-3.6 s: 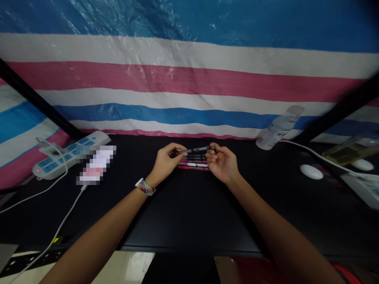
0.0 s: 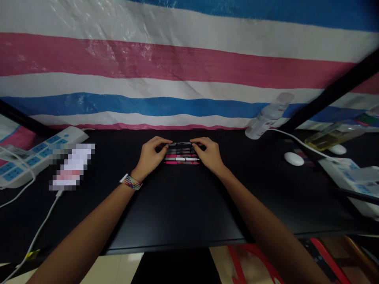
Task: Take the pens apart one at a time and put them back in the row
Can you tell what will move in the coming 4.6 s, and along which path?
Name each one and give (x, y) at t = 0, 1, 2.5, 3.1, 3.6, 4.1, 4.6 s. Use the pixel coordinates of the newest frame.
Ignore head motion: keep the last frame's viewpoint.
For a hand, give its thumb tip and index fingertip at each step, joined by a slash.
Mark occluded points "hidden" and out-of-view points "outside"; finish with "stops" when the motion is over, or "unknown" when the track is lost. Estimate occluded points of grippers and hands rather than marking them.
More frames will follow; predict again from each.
pink pen: (182, 163) (182, 163) (177, 171) (181, 156) (181, 147) (180, 148) (179, 144)
left hand: (168, 146)/(173, 144) (168, 146)/(173, 145) (166, 143)/(169, 144) (181, 155)/(183, 156) (171, 146)/(173, 148) (170, 144)/(171, 151) (172, 146)/(173, 144)
right hand: (193, 144)/(189, 143) (195, 148)/(188, 147) (177, 172)/(179, 171) (182, 158)/(185, 160) (191, 147)/(192, 145) (188, 149)/(190, 146) (191, 146)/(194, 143)

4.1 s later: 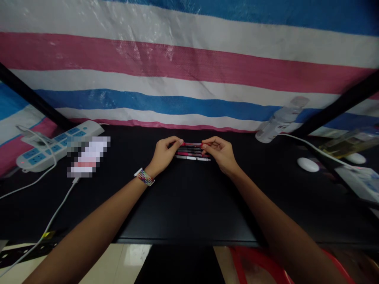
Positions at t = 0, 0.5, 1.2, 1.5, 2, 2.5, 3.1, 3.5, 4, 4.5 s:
pink pen: (192, 144) (192, 141) (192, 140) (193, 139) (191, 139) (193, 139) (194, 137) (194, 138) (195, 137) (192, 138)
left hand: (183, 139)/(183, 146) (185, 142)/(186, 140) (181, 135)/(180, 141) (181, 135)/(180, 139) (176, 132)/(172, 147) (178, 136)/(179, 135) (173, 129)/(170, 143) (173, 130)/(171, 143) (174, 133)/(175, 135) (185, 141)/(182, 137)
right hand: (201, 145)/(203, 143) (205, 142)/(206, 139) (206, 141)/(207, 139) (205, 140)/(206, 139) (207, 139)/(208, 138) (211, 137)/(211, 136) (215, 136)/(215, 136) (215, 137)/(214, 135) (215, 136)/(215, 135) (209, 138)/(208, 137)

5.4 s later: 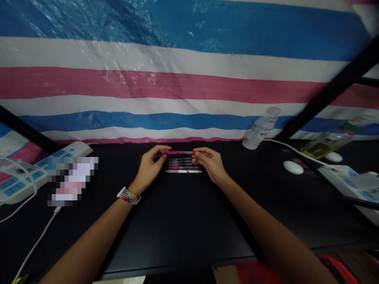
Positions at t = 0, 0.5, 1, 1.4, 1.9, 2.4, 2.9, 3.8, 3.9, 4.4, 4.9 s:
left hand: (168, 153)/(171, 147) (171, 154)/(171, 150) (173, 155)/(174, 155) (173, 153)/(173, 152) (175, 156)/(174, 153) (175, 154)/(172, 151) (174, 153)/(170, 151) (176, 154)/(173, 153) stops
right hand: (195, 150)/(194, 149) (194, 151)/(194, 150) (195, 152)/(195, 150) (194, 153)/(195, 151) (195, 152)/(196, 151) (200, 147)/(186, 148) (200, 147)/(189, 146) (200, 149)/(195, 146) stops

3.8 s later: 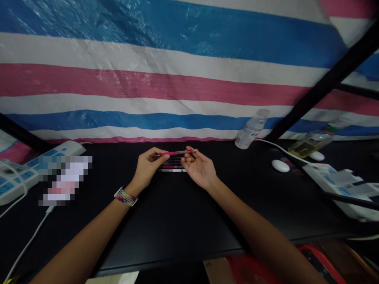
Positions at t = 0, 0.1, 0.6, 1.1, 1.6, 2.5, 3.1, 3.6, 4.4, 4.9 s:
black pen: (173, 158) (173, 158) (173, 158) (173, 158) (173, 158) (173, 158) (173, 158) (173, 158) (177, 160) (178, 173)
pink pen: (177, 152) (177, 153) (178, 152) (180, 151) (178, 152) (177, 152) (176, 155) (177, 155) (176, 158) (177, 169)
white pen: (176, 170) (176, 170) (176, 170) (176, 170) (176, 170) (176, 170) (176, 170) (176, 170) (178, 173) (177, 187)
left hand: (170, 155)/(167, 153) (171, 155)/(168, 154) (169, 154)/(166, 153) (171, 155)/(168, 154) (170, 154)/(167, 153) (166, 152)/(167, 149) (163, 154)/(165, 154) (167, 153)/(168, 148) (165, 153)/(163, 144) (167, 165)/(167, 155)
right hand: (194, 150)/(189, 147) (194, 149)/(187, 145) (194, 149)/(186, 145) (195, 148)/(189, 145) (195, 149)/(188, 145) (190, 151)/(189, 148) (191, 158)/(182, 153) (190, 154)/(183, 149) (189, 161)/(180, 149) (190, 170)/(179, 160)

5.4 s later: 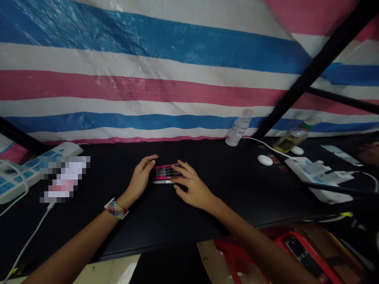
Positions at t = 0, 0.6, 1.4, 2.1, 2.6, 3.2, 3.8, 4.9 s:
white pen: (168, 181) (173, 162) (171, 152) (172, 148) (173, 149) (177, 147) (181, 147) (171, 152)
left hand: (155, 159)/(159, 156) (166, 159)/(169, 160) (161, 149)/(161, 159) (162, 151)/(161, 152) (162, 151)/(161, 154) (158, 149)/(157, 147) (156, 146)/(156, 152) (163, 152)/(161, 159)
right hand: (175, 185)/(169, 185) (178, 163)/(175, 162) (178, 153)/(176, 149) (181, 150)/(179, 147) (180, 150)/(179, 148) (187, 147)/(185, 146) (192, 145)/(190, 144) (179, 153)/(177, 150)

